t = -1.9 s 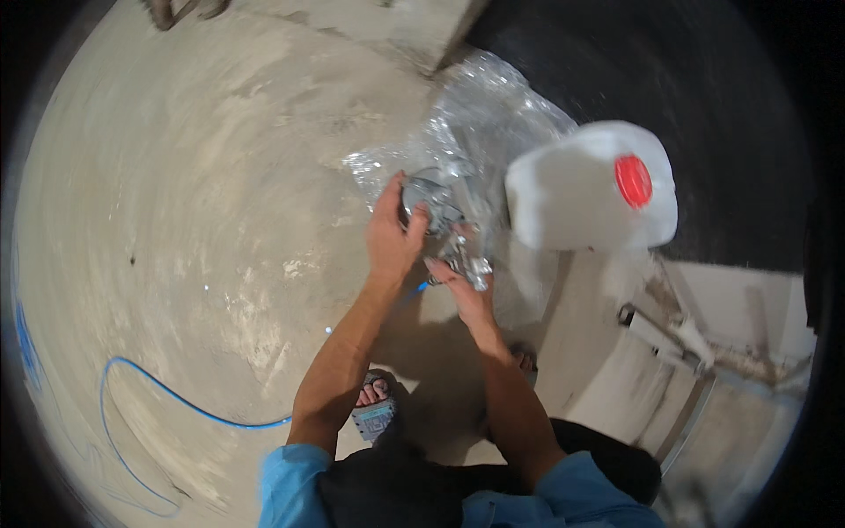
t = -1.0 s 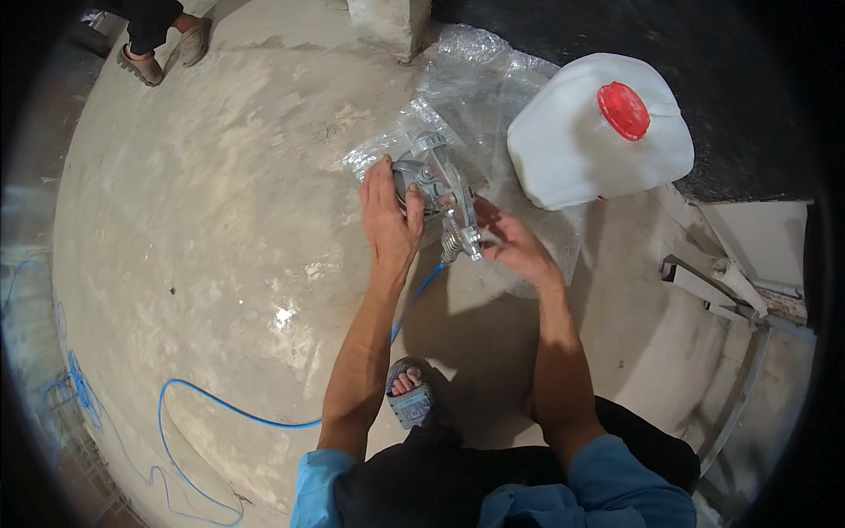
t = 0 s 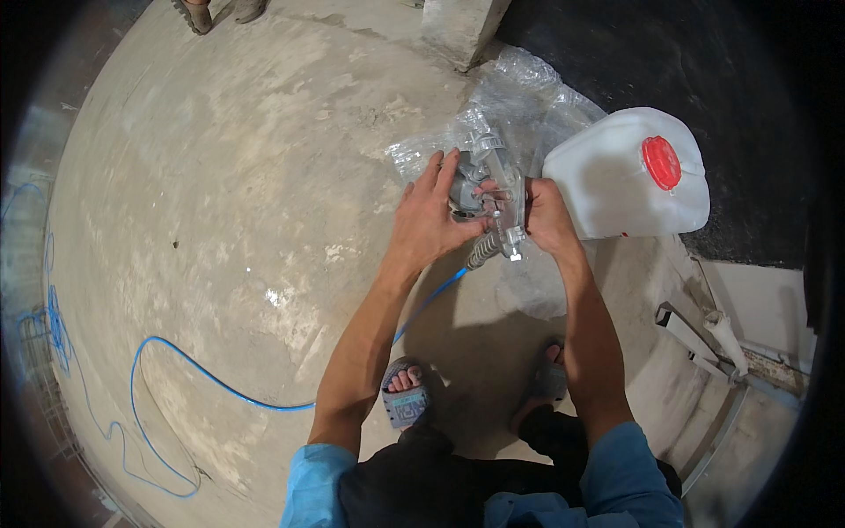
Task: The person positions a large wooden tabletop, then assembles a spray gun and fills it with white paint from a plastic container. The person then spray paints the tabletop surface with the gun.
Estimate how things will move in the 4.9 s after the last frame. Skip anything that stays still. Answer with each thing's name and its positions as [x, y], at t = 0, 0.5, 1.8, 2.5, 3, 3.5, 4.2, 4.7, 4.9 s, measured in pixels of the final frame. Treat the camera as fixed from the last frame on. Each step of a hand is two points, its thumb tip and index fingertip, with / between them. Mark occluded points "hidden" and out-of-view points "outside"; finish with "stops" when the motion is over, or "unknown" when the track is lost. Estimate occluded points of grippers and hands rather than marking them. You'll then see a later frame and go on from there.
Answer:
metal spray gun with paint cup: [483, 189] [485, 188] [475, 193] [495, 200] [495, 195] [494, 190] [478, 179] [476, 160] [451, 140]
left hand: [478, 220]/[450, 154] [470, 208]/[453, 150] [458, 208]/[439, 162] [483, 224]/[455, 180] [475, 218]/[453, 179] [474, 208]/[456, 158] [453, 163]/[447, 155] [444, 145]/[437, 138] [396, 139]/[392, 132]
right hand: [491, 205]/[482, 187] [495, 208]/[488, 187] [480, 206]/[486, 166] [518, 202]/[511, 169] [499, 226]/[504, 167] [492, 230]/[499, 157] [475, 215]/[485, 145] [475, 187]/[492, 154] [478, 174]/[473, 137]

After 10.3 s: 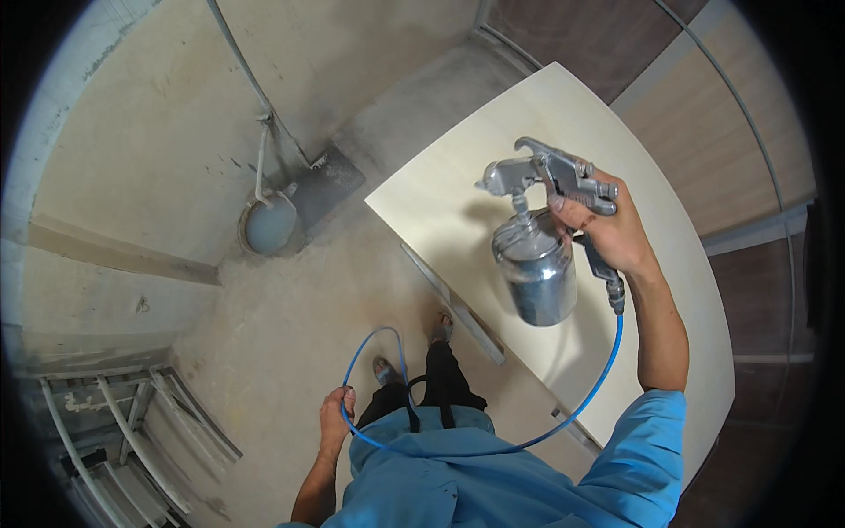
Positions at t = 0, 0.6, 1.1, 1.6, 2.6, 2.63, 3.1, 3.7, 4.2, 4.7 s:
metal spray gun with paint cup: [539, 234] [615, 96] [598, 120] [549, 205] [613, 99] [615, 100] [710, 245] [689, 215] [626, 115] [724, 304]
blue air hose: [541, 437] [558, 325] [568, 393] [560, 439] [508, 314] [508, 315] [541, 408] [518, 384] [489, 310] [558, 422]
left hand: [347, 391]/[346, 392] [421, 398]/[411, 398] [398, 391]/[391, 393] [375, 407]/[369, 407] [403, 414]/[397, 416] [401, 416]/[395, 418] [394, 404]/[389, 399] [375, 400]/[376, 391] [382, 414]/[381, 405] [441, 443]/[440, 433]
right hand: [547, 198]/[540, 167] [614, 66]/[617, 50] [602, 88]/[604, 91] [563, 162]/[557, 156] [629, 71]/[628, 68] [630, 73]/[629, 70] [727, 224]/[729, 222] [713, 198]/[711, 202] [653, 92]/[651, 93] [743, 284]/[743, 280]

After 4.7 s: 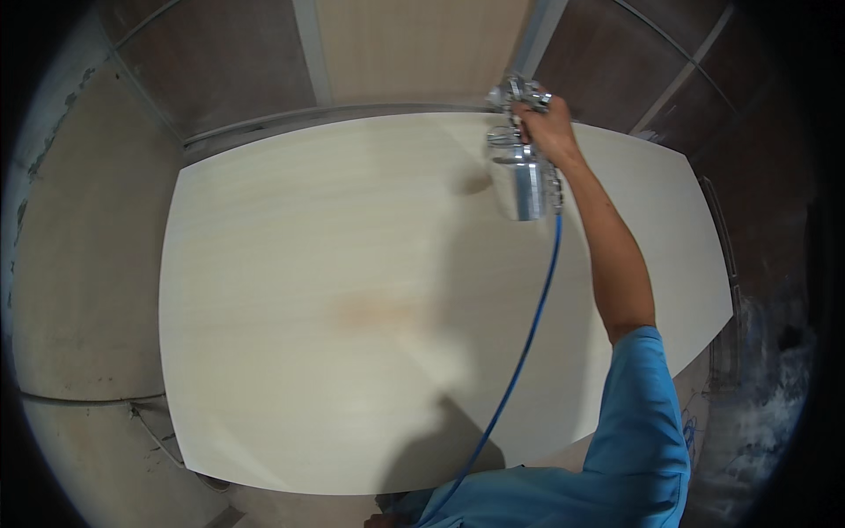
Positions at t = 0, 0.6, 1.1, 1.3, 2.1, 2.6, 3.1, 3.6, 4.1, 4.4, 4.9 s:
metal spray gun with paint cup: [519, 152] [618, 185] [508, 175] [525, 187] [662, 208] [615, 202] [441, 194] [461, 202] [676, 235] [652, 229] [459, 175]
blue air hose: [512, 383] [562, 391] [506, 390] [509, 383] [597, 381] [563, 377] [481, 381] [495, 393] [570, 397] [562, 399] [448, 381]
left hand: [401, 514]/[396, 506] [441, 516]/[436, 507] outside [501, 527]/[494, 521] [478, 503]/[474, 497] [419, 494]/[421, 486] [436, 522]/[433, 512] [421, 516]/[423, 512] [430, 501]/[429, 492] [430, 507]/[429, 498] outside/[387, 524]
right hand: [516, 107]/[514, 101] [622, 150]/[621, 150] [512, 129]/[511, 129] [530, 133]/[528, 132] [667, 181]/[669, 165] [625, 172]/[624, 170] [441, 140]/[442, 142] [462, 149]/[457, 144] [684, 208]/[690, 191] [666, 203]/[665, 197] [478, 130]/[479, 132]

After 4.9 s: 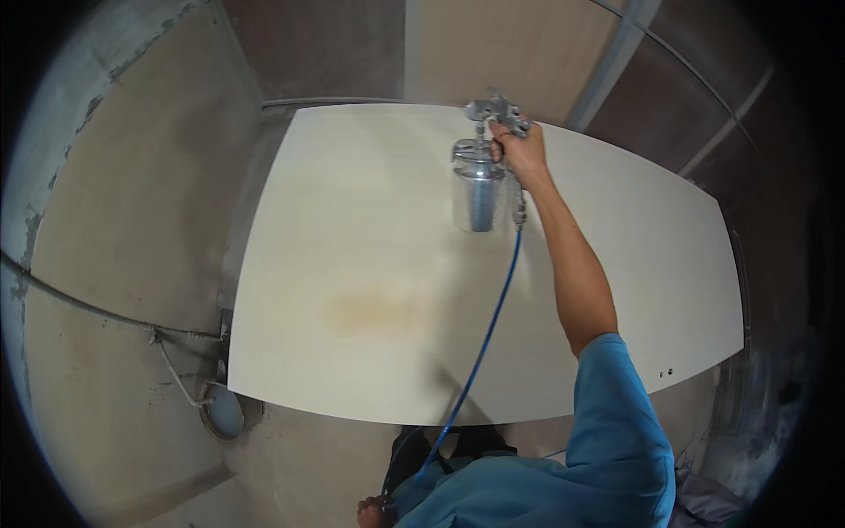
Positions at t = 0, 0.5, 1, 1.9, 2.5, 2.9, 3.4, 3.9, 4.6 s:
metal spray gun with paint cup: [482, 164] [695, 203] [798, 266] [796, 261] hidden hidden hidden [760, 200] hidden
blue air hose: [475, 367] [632, 385] [732, 388] [715, 403] [744, 388] [753, 399] [730, 404] [636, 434] [709, 423]
left hand: [393, 509]/[391, 501] [567, 513]/[564, 508] [672, 469]/[672, 461] [670, 507]/[668, 507] [706, 474]/[704, 476] [702, 463]/[702, 460] [645, 488]/[643, 482] outside [605, 512]/[604, 506]
right hand: [495, 127]/[497, 129] [703, 166]/[699, 168] [802, 252]/[803, 240] [802, 242]/[798, 223] unknown

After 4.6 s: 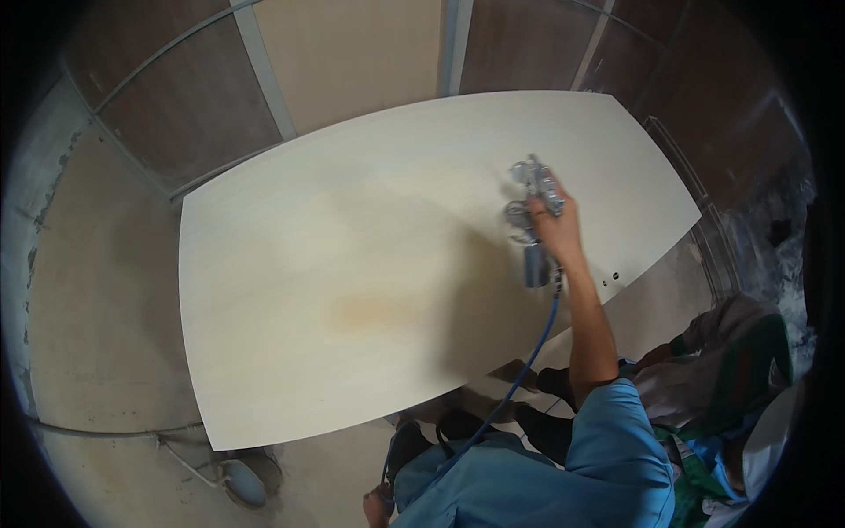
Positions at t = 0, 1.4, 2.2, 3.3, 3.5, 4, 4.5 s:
metal spray gun with paint cup: [528, 222] [317, 326] [627, 246] [366, 327] [475, 281] [624, 244] [549, 246]
blue air hose: [507, 397] [455, 431] [547, 403] [458, 449] [481, 432] [547, 390] [513, 414]
left hand: [386, 490]/[388, 484] [405, 514]/[409, 518] [438, 471]/[433, 471] [400, 513]/[401, 513] [407, 498]/[406, 500] [449, 451]/[443, 452] [430, 483]/[427, 484]
right hand: [534, 199]/[541, 169] [312, 291]/[308, 279] [633, 227]/[643, 206] [365, 304]/[355, 267] [479, 263]/[478, 229] [627, 232]/[637, 214] [555, 229]/[553, 226]

